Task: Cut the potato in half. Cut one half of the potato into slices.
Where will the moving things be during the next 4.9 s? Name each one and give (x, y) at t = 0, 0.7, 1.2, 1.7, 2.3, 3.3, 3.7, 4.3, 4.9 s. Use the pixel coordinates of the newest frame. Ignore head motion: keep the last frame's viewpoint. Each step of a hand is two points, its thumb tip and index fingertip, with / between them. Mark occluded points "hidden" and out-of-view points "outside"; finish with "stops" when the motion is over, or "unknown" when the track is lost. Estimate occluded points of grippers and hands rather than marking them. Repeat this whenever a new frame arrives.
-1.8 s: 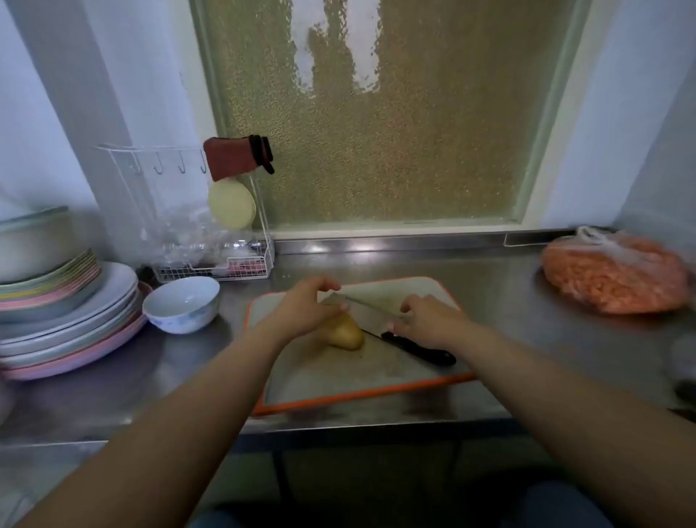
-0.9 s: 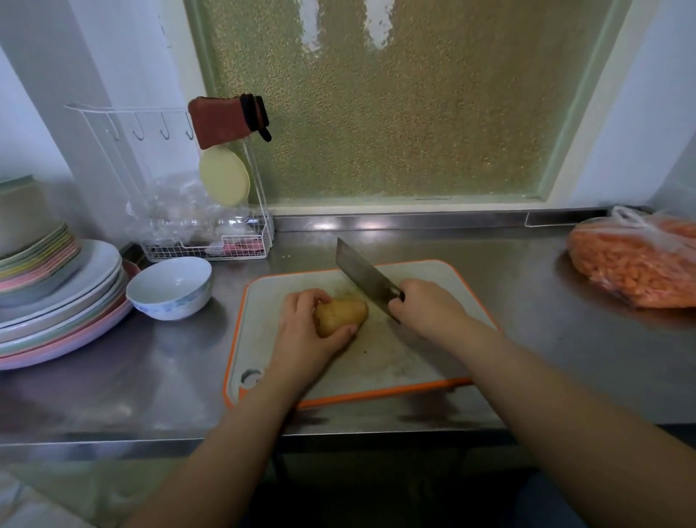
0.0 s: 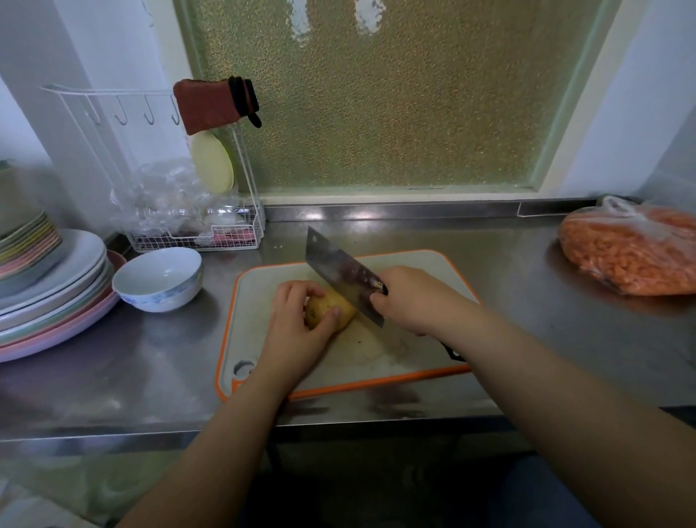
cleaver with black handle: (357, 283) (340, 284) (333, 293) (352, 281) (395, 256) (373, 294) (365, 288) (380, 295) (381, 290)
potato (larger half): (328, 310) (326, 310) (324, 311) (322, 307) (256, 281) stops
potato (smaller half): hidden hidden hidden (352, 307) (352, 307) (357, 314) (364, 317) (370, 321) (370, 324)
left hand: (337, 310)/(325, 294) (331, 309)/(319, 294) (333, 311)/(318, 295) (337, 319)/(312, 289) (339, 285)/(321, 255) (358, 321)/(347, 295) (370, 321)/(364, 298) (363, 303)/(361, 302) (366, 302)/(365, 303)
right hand: (375, 290)/(378, 299) (378, 301)/(379, 303) (355, 323)/(356, 320) (370, 304)/(371, 303) (400, 279)/(405, 281) (391, 306)/(397, 315) (390, 308)/(391, 315) (401, 311)/(407, 322) (412, 302)/(413, 315)

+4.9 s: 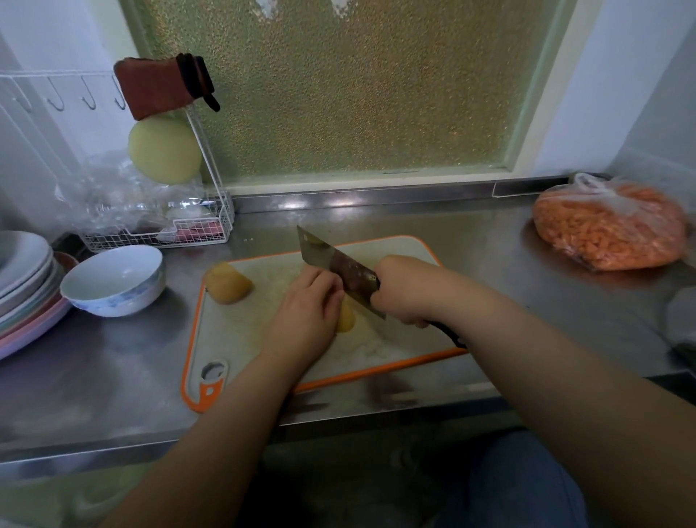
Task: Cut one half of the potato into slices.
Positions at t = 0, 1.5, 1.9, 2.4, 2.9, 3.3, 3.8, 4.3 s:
cleaver with black handle: (355, 280) (372, 299) (376, 279) (355, 288) (354, 280) (347, 283) stops
left hand: (340, 293)/(339, 294) (368, 272)/(358, 288) (352, 229)/(351, 230) (340, 294)/(337, 295) stops
right hand: (387, 290)/(388, 304) (391, 287)/(384, 275) (396, 290)/(402, 290) (371, 303)/(380, 306) (377, 291)/(382, 296) (374, 298)/(375, 308) (381, 301)/(384, 312) (389, 308)/(386, 317)

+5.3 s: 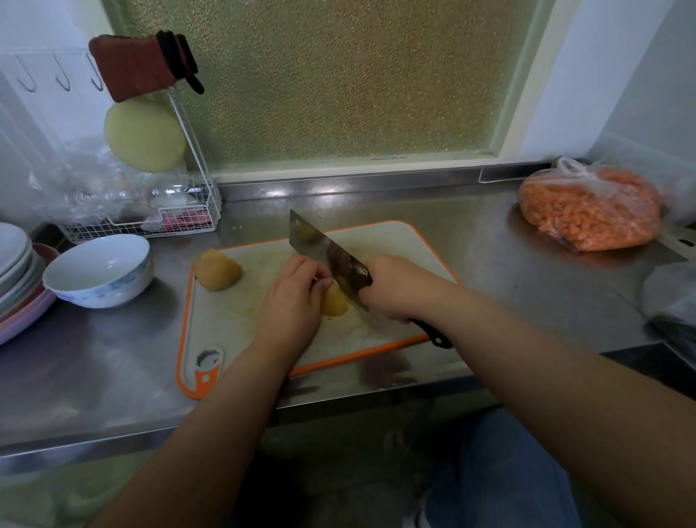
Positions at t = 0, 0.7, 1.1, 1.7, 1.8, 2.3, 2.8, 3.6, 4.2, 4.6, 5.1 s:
cleaver with black handle: (345, 270) (339, 264) (337, 282) (351, 292) (349, 291) (337, 279) (338, 280) (338, 281) (338, 265) (338, 264) (332, 267)
thin potato slice: hidden hidden (342, 273) (355, 272) (351, 273) (354, 253) (350, 274) (350, 276) hidden hidden hidden
left hand: (324, 280)/(323, 281) (326, 281)/(326, 282) (324, 283)/(327, 282) (356, 274)/(360, 261) (350, 276)/(354, 270) (347, 246)/(351, 244) (344, 272)/(350, 267) (363, 226)/(363, 225) (322, 285)/(321, 285) stops
right hand: (369, 285)/(377, 295) (371, 285)/(375, 297) (364, 305)/(354, 301) (362, 294)/(358, 303) (362, 299)/(359, 298) (358, 300)/(360, 303) (359, 305)/(359, 299) (361, 304)/(361, 302) (364, 284)/(364, 289) (364, 279)/(369, 284) (365, 277)/(371, 293)

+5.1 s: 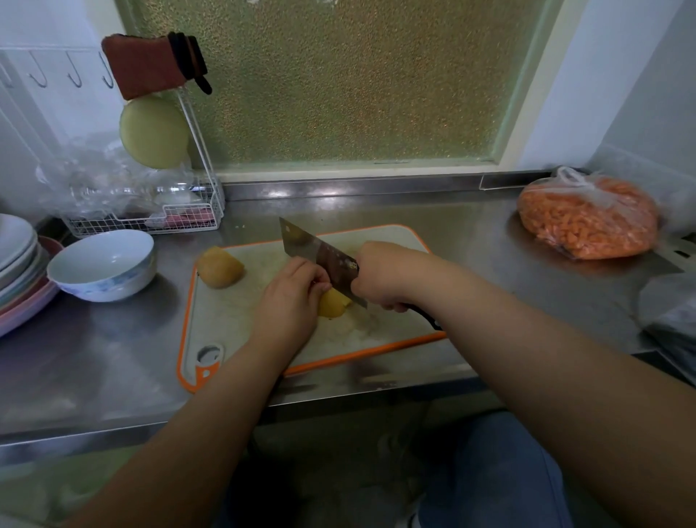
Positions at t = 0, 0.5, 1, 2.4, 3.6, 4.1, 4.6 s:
cleaver with black handle: (334, 267) (337, 280) (332, 261) (336, 281) (326, 265) (322, 266) (330, 282)
right hand: (366, 278)/(371, 294) (358, 303)/(359, 310) (372, 287)/(373, 298) (362, 303)/(363, 309) (359, 282)/(360, 303) (356, 289)/(355, 310) (346, 304)/(350, 306)

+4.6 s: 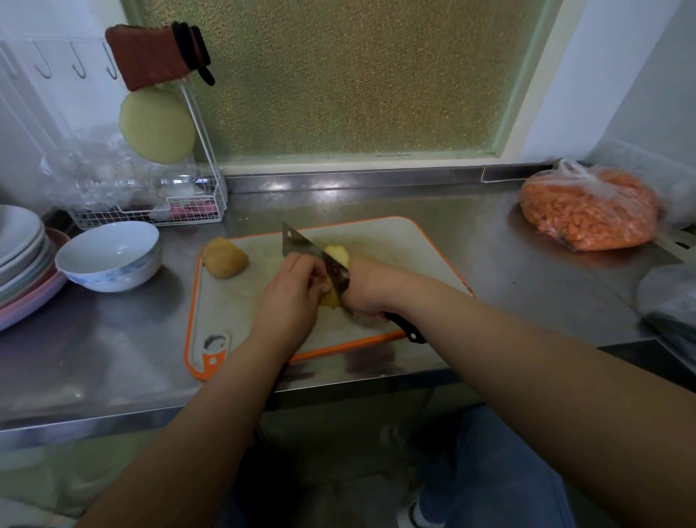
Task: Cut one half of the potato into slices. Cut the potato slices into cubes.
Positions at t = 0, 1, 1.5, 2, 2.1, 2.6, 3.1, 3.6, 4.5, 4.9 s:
cleaver with black handle: (334, 272) (335, 275) (339, 271) (341, 261) (337, 261) (343, 296) (355, 262) (351, 267) (330, 271) (326, 267)
potato (smaller half): (327, 295) (324, 291) (327, 295) (324, 291) (326, 294) (328, 293) (328, 293) (310, 292) (318, 297) (319, 296)
thin potato slice: (337, 256) (346, 267) (354, 267) (354, 267) (354, 267) (354, 267) hidden hidden hidden hidden
left hand: (322, 287)/(321, 276) (336, 254)/(343, 259) (322, 279)/(324, 271) (324, 294)/(322, 274) (318, 276)/(317, 261) (343, 245)/(328, 275) (327, 212)/(326, 216) (309, 279)/(306, 265) (312, 282)/(313, 279) (311, 283)/(311, 280)
right hand: (350, 294)/(355, 296) (345, 292)/(356, 301) (355, 286)/(365, 292) (355, 277)/(364, 283) (348, 276)/(363, 277) (346, 302)/(356, 285) (363, 276)/(369, 292) (363, 278)/(368, 294) (354, 280)/(359, 287) (355, 276)/(362, 286)

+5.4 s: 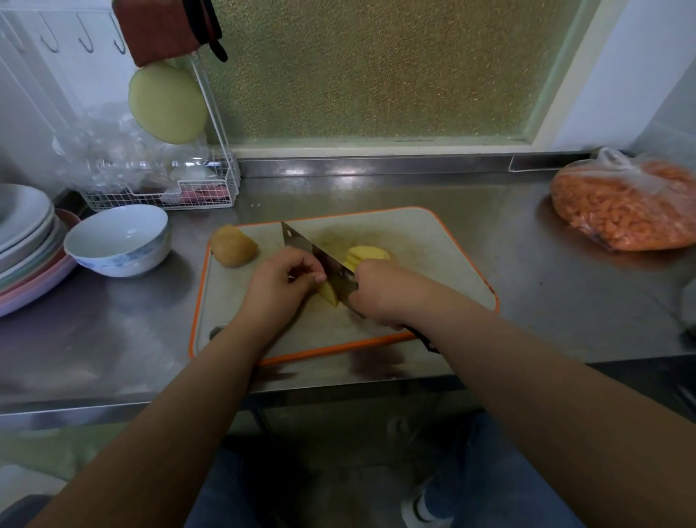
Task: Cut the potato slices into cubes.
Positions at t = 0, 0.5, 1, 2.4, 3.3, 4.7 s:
left hand: (321, 275)/(321, 273) (349, 236)/(338, 256) (367, 244)/(329, 262) (316, 278)/(317, 277) (314, 277)/(316, 277) (313, 283)/(317, 278)
right hand: (358, 290)/(370, 300) (355, 296)/(352, 292) (359, 296)/(356, 290) (357, 278)/(368, 285) (360, 276)/(368, 288) (353, 286)/(353, 282)

